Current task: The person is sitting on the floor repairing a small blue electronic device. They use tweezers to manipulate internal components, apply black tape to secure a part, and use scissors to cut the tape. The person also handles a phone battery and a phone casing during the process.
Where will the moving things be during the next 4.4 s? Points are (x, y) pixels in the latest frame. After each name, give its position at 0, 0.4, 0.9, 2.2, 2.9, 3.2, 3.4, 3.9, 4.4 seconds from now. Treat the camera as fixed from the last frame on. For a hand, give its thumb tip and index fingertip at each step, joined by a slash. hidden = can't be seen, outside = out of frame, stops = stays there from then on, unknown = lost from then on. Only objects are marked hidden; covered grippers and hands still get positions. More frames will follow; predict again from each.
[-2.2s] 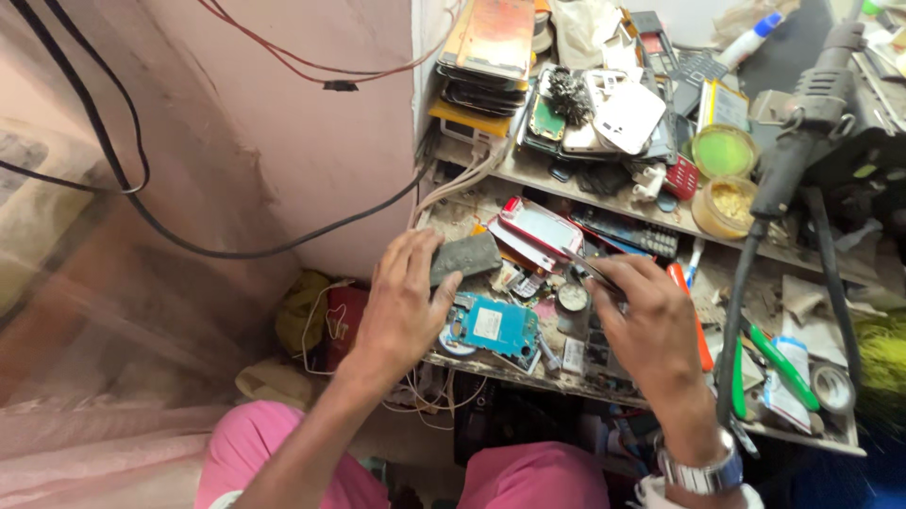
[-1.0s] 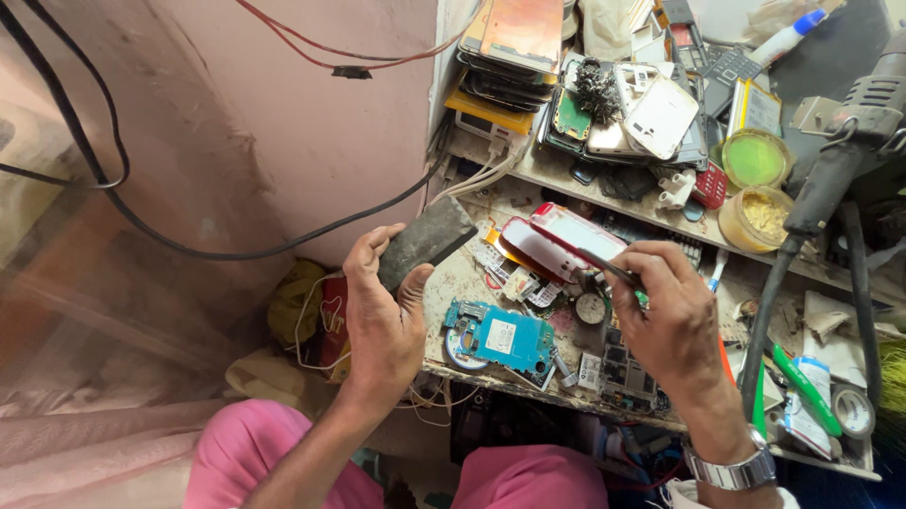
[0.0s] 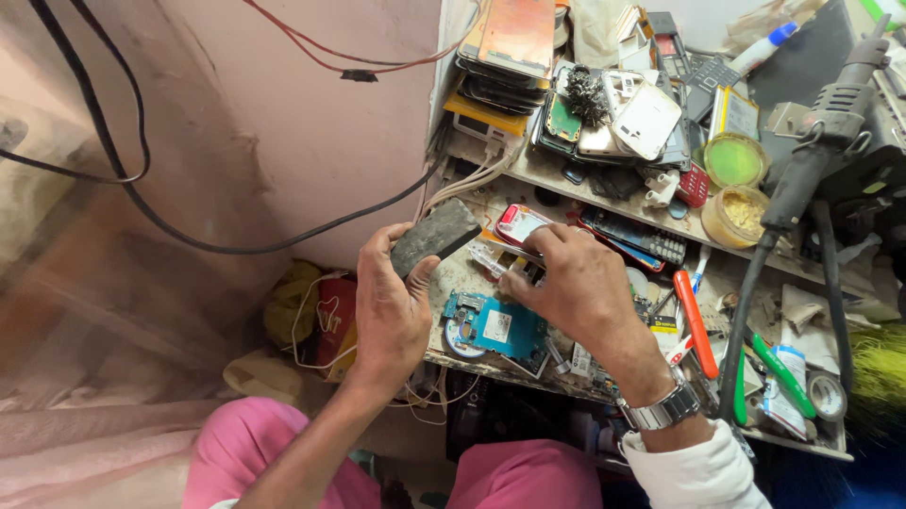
gray rectangular block: (435, 238) (433, 239) (436, 243) (461, 248) stops
metal tweezers: (512, 256) (499, 287) (528, 287) (743, 118) (727, 179) (697, 167) (693, 170) (905, 189) (793, 210)
left hand: (436, 260)/(401, 226) (436, 262)/(398, 227) (436, 267)/(401, 230) (467, 271)/(434, 224) (471, 276)/(442, 231) stops
right hand: (506, 277)/(529, 246) (520, 296)/(507, 285) (522, 306)/(526, 288) (719, 135)/(719, 134) (701, 197)/(727, 187) (668, 184)/(703, 175) (676, 181)/(701, 175) (859, 190)/(845, 206) (752, 216)/(779, 199)

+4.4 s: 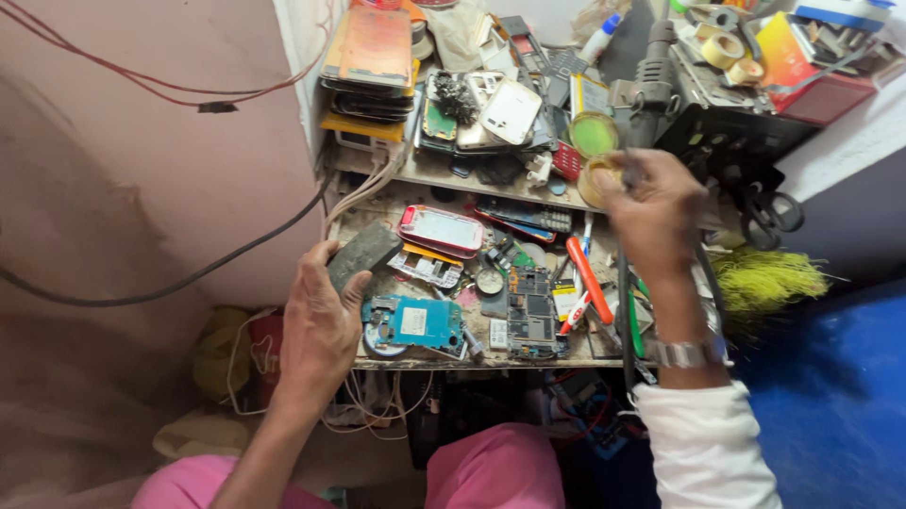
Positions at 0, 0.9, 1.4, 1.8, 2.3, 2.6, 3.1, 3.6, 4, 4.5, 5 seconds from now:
gray rectangular block: (362, 254) (357, 256) (360, 257) (359, 257) (358, 256) (358, 255) (359, 255) (357, 256) (346, 253) (342, 253) (339, 253)
metal tweezers: (628, 167) (467, 134) (480, 117) (503, 113) (506, 137) (523, 122) (544, 146) (544, 167) (498, 207) (452, 224) (467, 222)
white phone back cover: (510, 110) (515, 88) (507, 86) (509, 102) (516, 96) (519, 89) (520, 98) stops
orange flat packet: (432, 254) (432, 254) (432, 254) (432, 254) (432, 254) (432, 254) (432, 254) (432, 254) (432, 254) (432, 254) (411, 250)
left hand: (369, 277)/(333, 241) (364, 276)/(326, 242) (366, 278)/(329, 245) (365, 277)/(328, 244) (366, 275)/(328, 242) (365, 275)/(327, 242) (366, 277)/(327, 242) (366, 275)/(326, 240) (350, 274)/(312, 247) stops
right hand: (601, 177)/(617, 160) (472, 150)/(475, 107) (470, 133)/(477, 88) (493, 127)/(504, 87) (529, 144)/(517, 116) (529, 129)/(524, 107) (530, 167)/(552, 147) (537, 188)/(552, 150) (488, 218)/(494, 204) (442, 256)/(448, 216) (450, 251)/(457, 207)

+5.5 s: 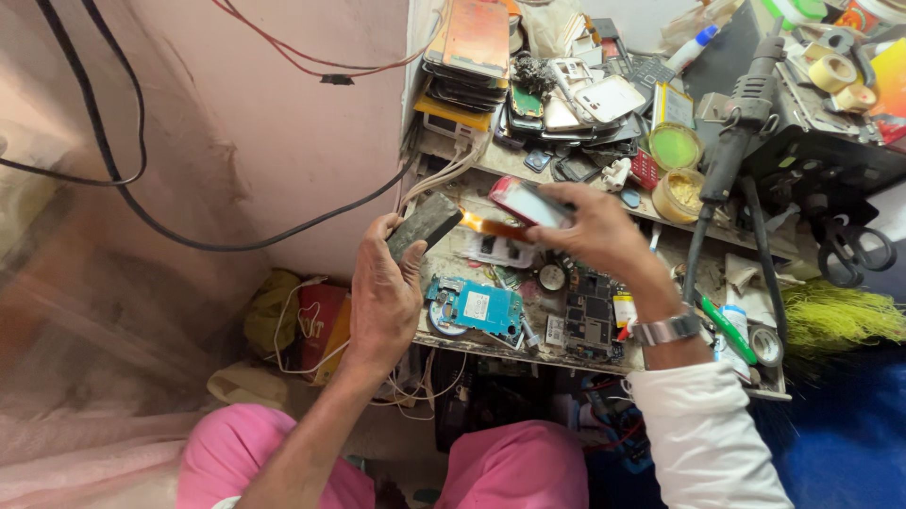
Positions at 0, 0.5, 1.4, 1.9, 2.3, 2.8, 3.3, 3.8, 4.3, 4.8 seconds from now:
gray rectangular block: (423, 226) (425, 226) (426, 229) (426, 228) (423, 226) (423, 229) (431, 235) (431, 250) (426, 253) (423, 264)
metal tweezers: (553, 204) (589, 200) (546, 223) (613, 177) (565, 204) (503, 224) (618, 222) (517, 290) (530, 280) (597, 260)
red and white phone casing: (532, 205) (571, 203) (533, 230) (599, 181) (554, 204) (494, 228) (497, 246) stops
orange flat packet: (494, 228) (528, 235) hidden hidden hidden hidden hidden hidden hidden (501, 224)
white keypad phone frame: (498, 249) (528, 254) hidden hidden hidden hidden hidden hidden hidden hidden
left hand: (425, 245)/(393, 214) (426, 246)/(395, 215) (427, 248)/(396, 216) (428, 248)/(395, 217) (425, 247)/(392, 215) (425, 249)/(392, 217) (433, 256)/(400, 222) (443, 263)/(404, 232) (443, 264)/(398, 230) (433, 262)/(387, 227)
right hand: (530, 237)/(537, 187) (562, 241)/(574, 195) (535, 259)/(537, 208) (592, 217)/(594, 187) (549, 235)/(549, 199) (500, 262)/(507, 207) (597, 240)/(607, 235) (523, 299)/(523, 286) (537, 287)/(542, 279) (588, 279)/(583, 286)

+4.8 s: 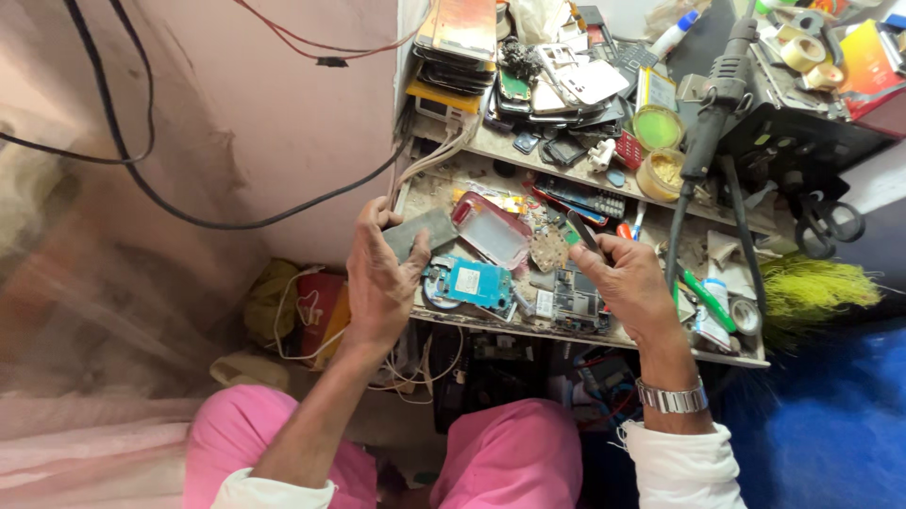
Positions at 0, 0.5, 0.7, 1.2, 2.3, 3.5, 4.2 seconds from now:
gray rectangular block: (419, 235) (396, 224) (395, 223) (417, 234) stops
metal tweezers: (585, 235) (596, 249) (604, 264) (566, 307) (483, 413) (545, 392) (537, 365)
beige perforated board: (549, 250) (554, 264) (564, 271) (519, 314) (449, 413) (447, 183) (440, 189)
left hand: (429, 236)/(385, 200) (396, 216)/(355, 213) (409, 217)/(368, 214) (460, 293)/(438, 271) (447, 430)/(444, 421) (449, 192)/(435, 158) (448, 270)/(449, 254)
right hand: (576, 252)/(572, 260) (585, 270)/(582, 278) (591, 284)/(590, 294) (546, 328)/(540, 337) (462, 423)/(464, 426) (534, 419)/(532, 433) (523, 391)/(520, 407)

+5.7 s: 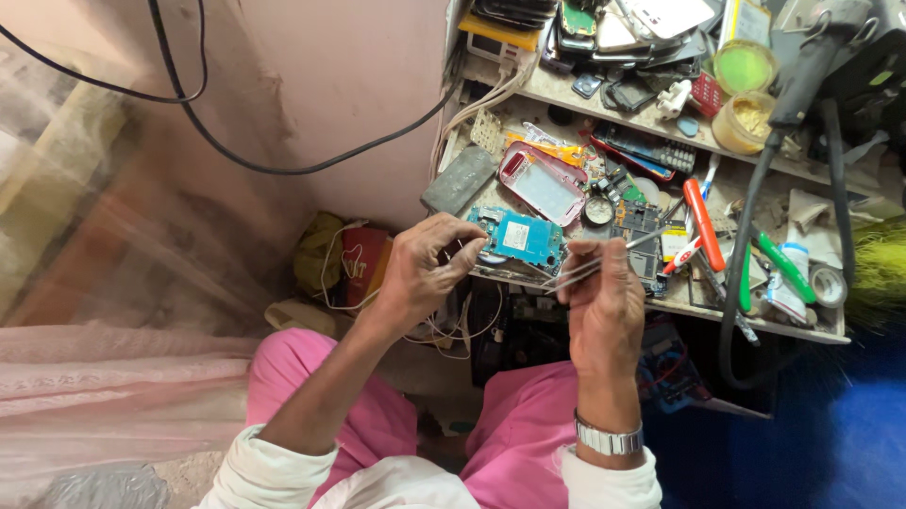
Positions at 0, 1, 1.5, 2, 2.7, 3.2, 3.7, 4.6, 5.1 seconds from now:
metal tweezers: (595, 264) (552, 250) (551, 251) (550, 252) (544, 261) stops
left hand: (480, 243)/(480, 232) (474, 247)/(475, 234) (475, 247)/(475, 235) (476, 247)/(475, 236) (466, 253)/(464, 233) (465, 265)/(465, 245) stops
right hand: (619, 245)/(574, 247) (526, 248)/(530, 238) (526, 248)/(528, 239) (524, 248)/(526, 239) (517, 255)/(520, 249) (509, 256)/(514, 250) stops

